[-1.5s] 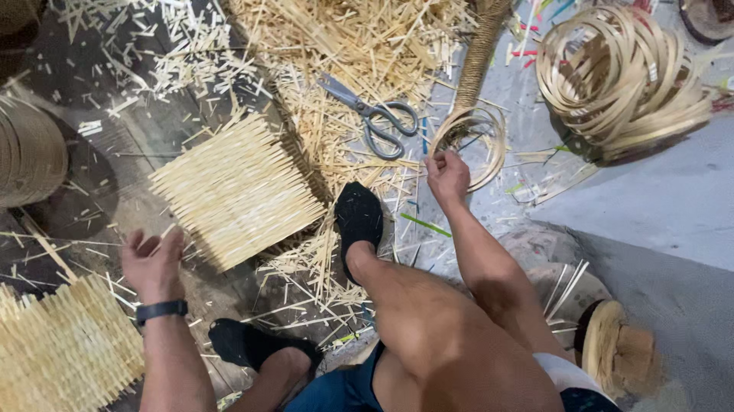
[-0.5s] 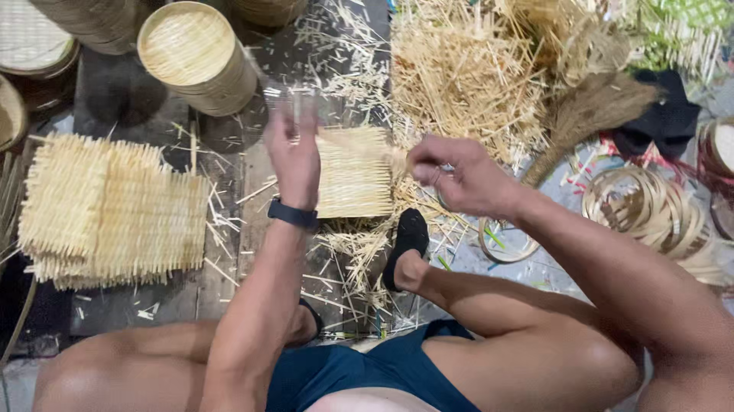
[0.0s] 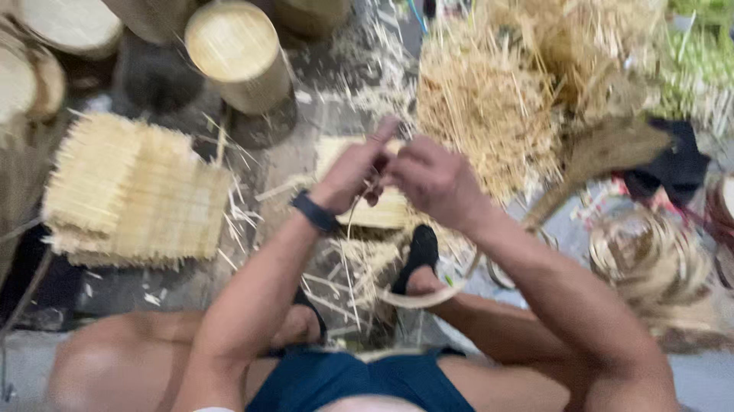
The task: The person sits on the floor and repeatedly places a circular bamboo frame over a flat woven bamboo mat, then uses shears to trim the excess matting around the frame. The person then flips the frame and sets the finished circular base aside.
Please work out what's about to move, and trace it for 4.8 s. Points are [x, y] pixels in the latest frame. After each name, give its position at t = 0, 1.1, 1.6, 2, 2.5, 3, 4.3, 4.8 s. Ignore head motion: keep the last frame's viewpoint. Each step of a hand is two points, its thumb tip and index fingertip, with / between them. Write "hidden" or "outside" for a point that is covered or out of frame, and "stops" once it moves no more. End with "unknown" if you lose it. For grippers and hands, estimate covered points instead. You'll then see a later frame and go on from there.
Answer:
woven bamboo mat: [361, 189] [361, 189] [361, 189] [361, 189] [361, 189] [361, 189] [371, 164] [357, 180]
bamboo hoop: [415, 246] [375, 170] [365, 158] [361, 178] [357, 180] [360, 184] [368, 168] [357, 176]
left hand: [384, 126]/[385, 175] [324, 118]/[319, 141] [306, 127]/[318, 138] [325, 172]/[321, 169] [322, 178]/[316, 174] [323, 186]/[318, 178] [358, 139]/[358, 137] [352, 139]/[348, 146]
right hand: [386, 175]/[394, 171] [439, 129]/[422, 147] [416, 149]/[414, 158] [396, 175]/[400, 169] [393, 176]/[396, 173] [398, 176]/[401, 171] [343, 213]/[342, 174] [363, 139]/[361, 140]

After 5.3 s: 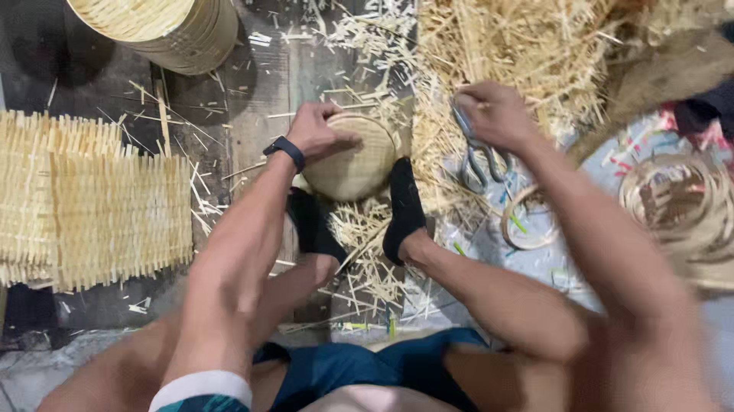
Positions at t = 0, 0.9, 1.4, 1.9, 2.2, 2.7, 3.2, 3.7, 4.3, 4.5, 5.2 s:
metal shears: [478, 147] [471, 169] [436, 178] [422, 162] [433, 161] [421, 154] [426, 154] [431, 163] [433, 160] [420, 156] [429, 157]
woven bamboo mat: [350, 160] [376, 123] [404, 174] [405, 200] [399, 203] [377, 130] [408, 171] [323, 188] [318, 150] [327, 140] [374, 120]
bamboo hoop: [350, 157] [350, 159] [360, 165] [367, 168] [366, 168] [367, 167] [373, 171] [376, 174] [367, 168] stops
round wooden mold: hidden [350, 158] [361, 164] [368, 167] [367, 167] [367, 167] [372, 171] [376, 174] [368, 169] stops
left hand: [356, 133]/[348, 122] [376, 178]/[361, 130] [394, 185]/[354, 137] [391, 191]/[367, 139] [381, 202]/[376, 143] [389, 191]/[369, 136] [379, 206]/[387, 147] [390, 201]/[380, 146] [397, 187]/[368, 136] [392, 196]/[381, 142] [400, 195]/[383, 141]
right hand: [463, 100]/[462, 96] [465, 193]/[466, 191] [436, 194]/[452, 170] [432, 178]/[453, 164] [444, 173]/[462, 171] [431, 169]/[453, 154] [433, 172]/[459, 150] [446, 174]/[459, 165] [441, 172]/[463, 163] [441, 170]/[452, 157] [439, 169]/[460, 154]

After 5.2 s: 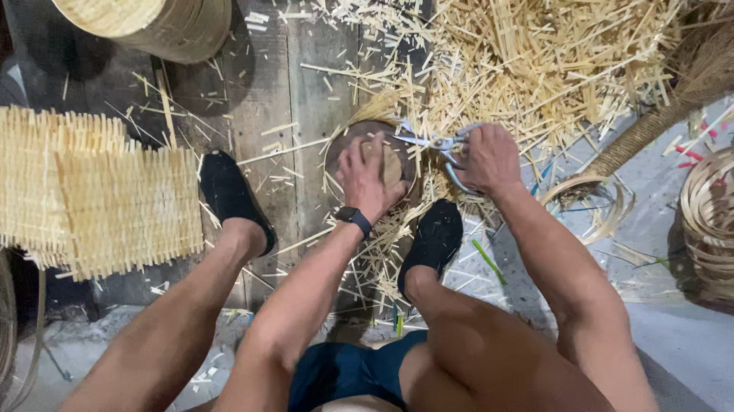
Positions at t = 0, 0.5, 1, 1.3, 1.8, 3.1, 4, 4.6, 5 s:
metal shears: [443, 144] [435, 141] [428, 136] [488, 125] [504, 116] stops
woven bamboo mat: [376, 109] [410, 121] hidden hidden hidden hidden [382, 149] [343, 143] [312, 54]
bamboo hoop: [370, 164] [377, 166] [375, 165] [374, 166] [391, 182] [383, 174] [386, 161] [344, 149] [312, 54]
round wooden mold: [370, 164] [377, 166] [375, 165] [374, 166] [387, 186] [383, 173] [394, 166] [482, 164] [482, 158]
left hand: [405, 189]/[386, 132] [391, 202]/[401, 146] [394, 199]/[404, 155] [391, 203]/[406, 157] [383, 134]/[378, 134] [352, 195]/[356, 192] [354, 162]/[359, 156] [384, 160]/[363, 138] [313, 118]/[320, 115]
right hand: [453, 159]/[478, 141] [451, 158]/[475, 146] [445, 155]/[467, 140] [486, 146]/[504, 148] [419, 167]/[423, 163] [414, 195]/[418, 199] [392, 188]/[408, 166] [462, 175]/[507, 142] [460, 173]/[505, 137]

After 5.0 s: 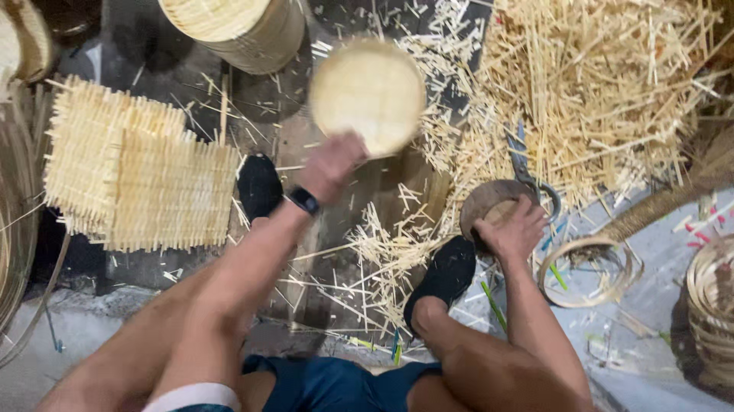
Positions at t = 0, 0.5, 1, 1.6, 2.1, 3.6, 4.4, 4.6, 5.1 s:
woven bamboo mat: [367, 98] outside [214, 1] stops
woven bamboo mat: hidden hidden hidden [168, 183] [194, 168] [414, 176] stops
bamboo hoop: [367, 98] outside [214, 1] stops
bamboo hoop: hidden hidden hidden hidden hidden [616, 280] [662, 280] [597, 277] [561, 317]
round wooden mold: [499, 213] [496, 208] [502, 210] [403, 179] [409, 176] hidden hidden hidden hidden
left hand: [349, 151]/[357, 149] [230, 51]/[230, 24] [248, 59]/[244, 29] [336, 154]/[321, 144] [174, 161]/[169, 155] [352, 172]/[333, 155] [411, 184]/[407, 161] [523, 220]/[535, 199] [491, 317]/[511, 301]
right hand: [477, 223]/[523, 197] [476, 220]/[523, 191] [485, 211]/[529, 186] [435, 188]/[429, 197] [463, 197]/[455, 202] [558, 269]/[580, 276] [699, 334]/[678, 330] [728, 347]/[692, 343] [628, 338]/[622, 302]

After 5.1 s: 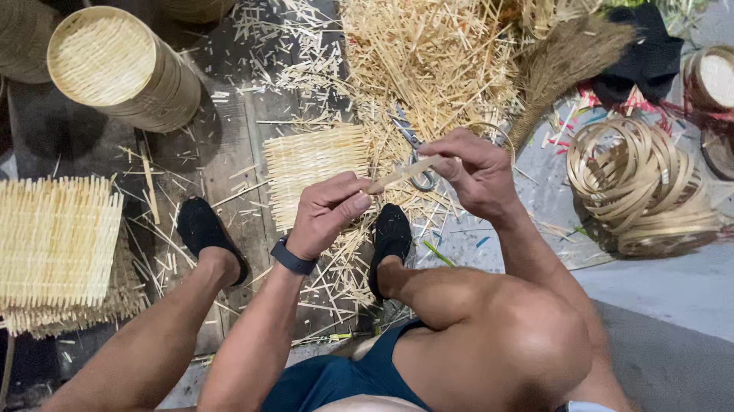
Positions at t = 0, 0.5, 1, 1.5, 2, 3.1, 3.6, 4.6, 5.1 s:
bamboo hoop: [404, 177] [393, 188] [374, 235] [373, 233] [368, 229] [306, 135] [273, 145] [282, 149] [285, 148]
left hand: [366, 200]/[376, 187] [350, 190]/[359, 203] [349, 188]/[334, 211] [293, 146]/[327, 196] [278, 150]/[303, 195] [231, 131]/[244, 155] [197, 134]/[209, 161] [204, 138]/[217, 167] [200, 139]/[226, 169]
right hand: [438, 166]/[430, 151] [413, 174]/[408, 169] [367, 178]/[401, 198] [327, 200]/[336, 188] [314, 194]/[318, 187] [370, 90]/[349, 119] [356, 136]/[350, 171] [356, 138]/[342, 171] [342, 139]/[337, 130]

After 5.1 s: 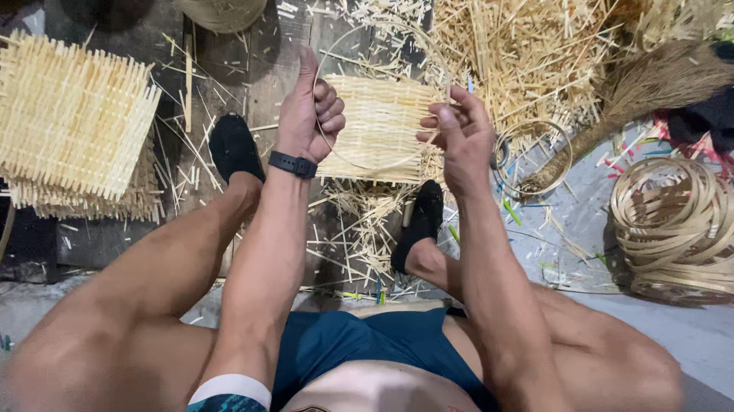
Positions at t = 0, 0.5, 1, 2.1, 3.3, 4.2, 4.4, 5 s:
woven bamboo mat: [376, 129] [376, 129] [376, 129] [376, 129] [376, 109] [422, 145] [399, 141] [462, 126]
bamboo hoop: [381, 97] [369, 129] [369, 133] [367, 143] [374, 142] [395, 143] [379, 177] [410, 168]
round wooden mold: hidden hidden hidden hidden hidden [387, 145] [378, 173] [411, 167]
bamboo hoop: [533, 157] [533, 157] [533, 157] [533, 157] [533, 157] [533, 157] [533, 157] [596, 241]
left hand: [298, 54]/[308, 97] [324, 113]/[322, 112] [324, 125]/[319, 119] [322, 133]/[317, 132] [369, 100]/[368, 102] [374, 170]/[372, 157] [365, 218]/[373, 207] [422, 184]/[420, 137]
right hand: [445, 111]/[442, 99] [413, 129]/[417, 125] [414, 136]/[417, 131] [409, 142]/[412, 140] [362, 153]/[363, 124] [535, 168]/[541, 178] [500, 211]/[516, 202] [540, 224]/[559, 218]

